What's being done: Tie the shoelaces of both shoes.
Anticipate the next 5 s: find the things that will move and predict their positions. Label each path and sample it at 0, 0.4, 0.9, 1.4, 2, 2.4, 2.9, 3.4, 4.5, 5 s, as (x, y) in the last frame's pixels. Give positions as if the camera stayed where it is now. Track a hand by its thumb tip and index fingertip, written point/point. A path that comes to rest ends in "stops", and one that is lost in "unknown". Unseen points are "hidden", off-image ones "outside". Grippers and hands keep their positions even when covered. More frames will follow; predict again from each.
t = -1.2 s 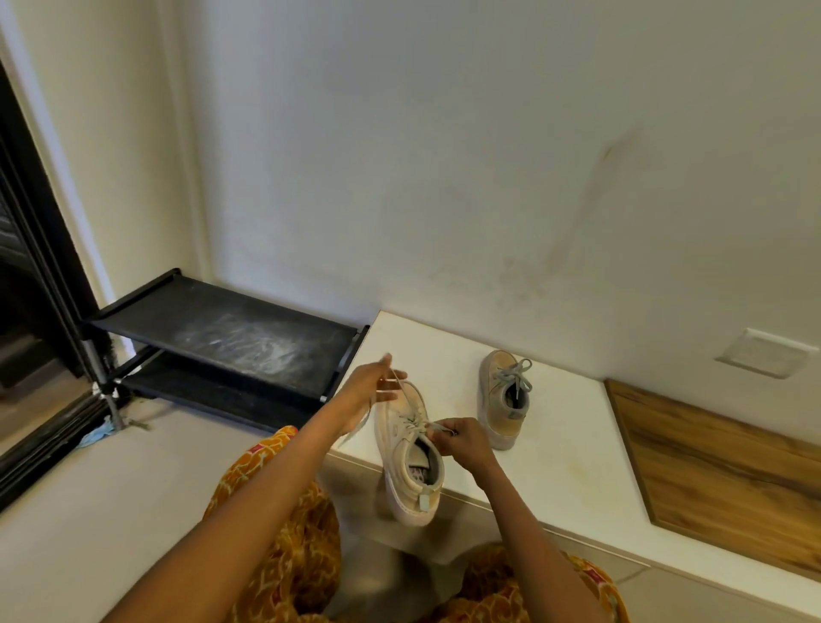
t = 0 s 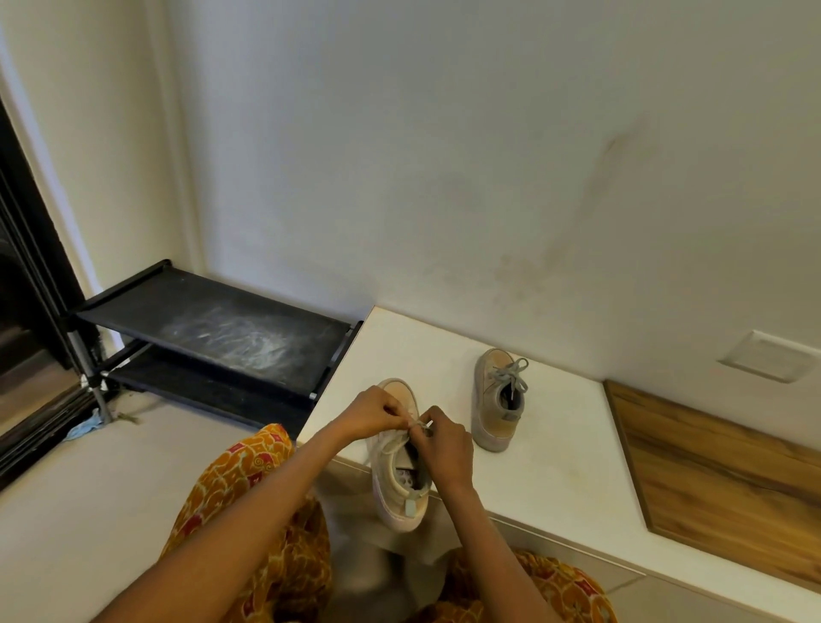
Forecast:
left hand: (408, 422)/(410, 422) (412, 417)/(414, 423) (397, 416)/(405, 397) (400, 413)/(413, 411) (407, 408)/(401, 413) (404, 421)/(385, 443) (408, 428)/(404, 432) (398, 423)/(397, 431) (404, 423)/(401, 428) (397, 417)/(393, 429)
right hand: (410, 415)/(420, 420) (416, 420)/(423, 426) (411, 421)/(418, 431) (409, 426)/(410, 421) (412, 427)/(413, 428) (411, 426)/(415, 430) (414, 428)/(418, 427) (417, 423)/(420, 427) (456, 420)/(455, 414) (436, 443)/(442, 460)

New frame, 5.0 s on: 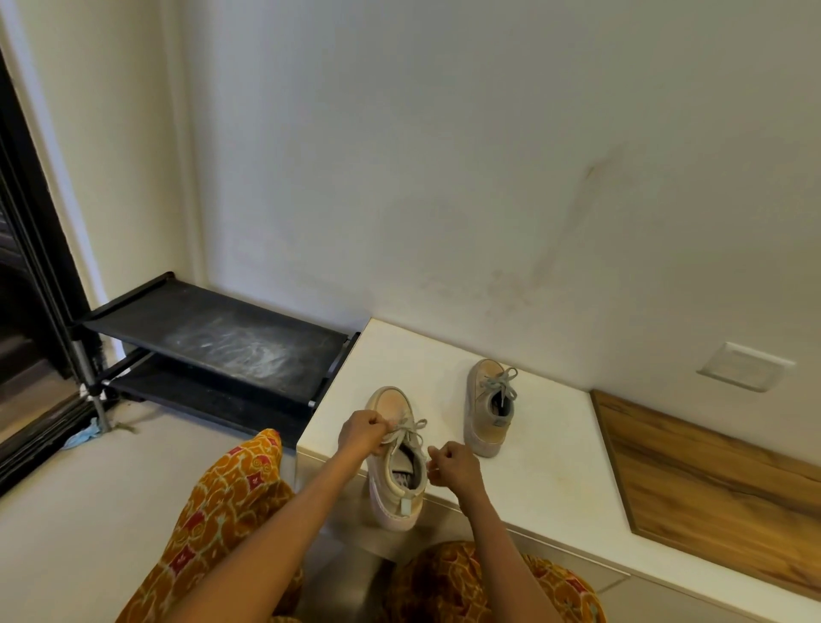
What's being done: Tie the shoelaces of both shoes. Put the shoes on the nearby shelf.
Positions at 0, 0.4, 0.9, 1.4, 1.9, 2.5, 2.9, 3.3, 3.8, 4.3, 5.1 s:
beige lace-up sneaker: (396, 457) (395, 461) (395, 460) (395, 460) (397, 460) (411, 426) (426, 385) (435, 382) (424, 374) (273, 329) (257, 338)
beige lace-up sneaker: (489, 407) (489, 407) (489, 407) (489, 407) (489, 407) (489, 407) (489, 407) (489, 399) (463, 388) (324, 336) (293, 343)
left hand: (393, 423)/(389, 434) (402, 421)/(400, 424) (390, 426)/(390, 437) (395, 422)/(392, 435) (388, 413)/(391, 430) (383, 403)/(395, 416) (433, 409)/(420, 386) (434, 404)/(427, 390) (417, 389)/(411, 377) (254, 350)/(256, 341) (240, 354)/(242, 350)
right hand: (430, 447)/(436, 464) (407, 425)/(413, 441) (422, 438)/(425, 450) (420, 432)/(429, 451) (420, 435)/(427, 459) (433, 443)/(422, 438) (440, 408)/(437, 394) (477, 409)/(502, 400) (454, 407)/(465, 400) (312, 351)/(329, 342) (278, 353)/(284, 353)

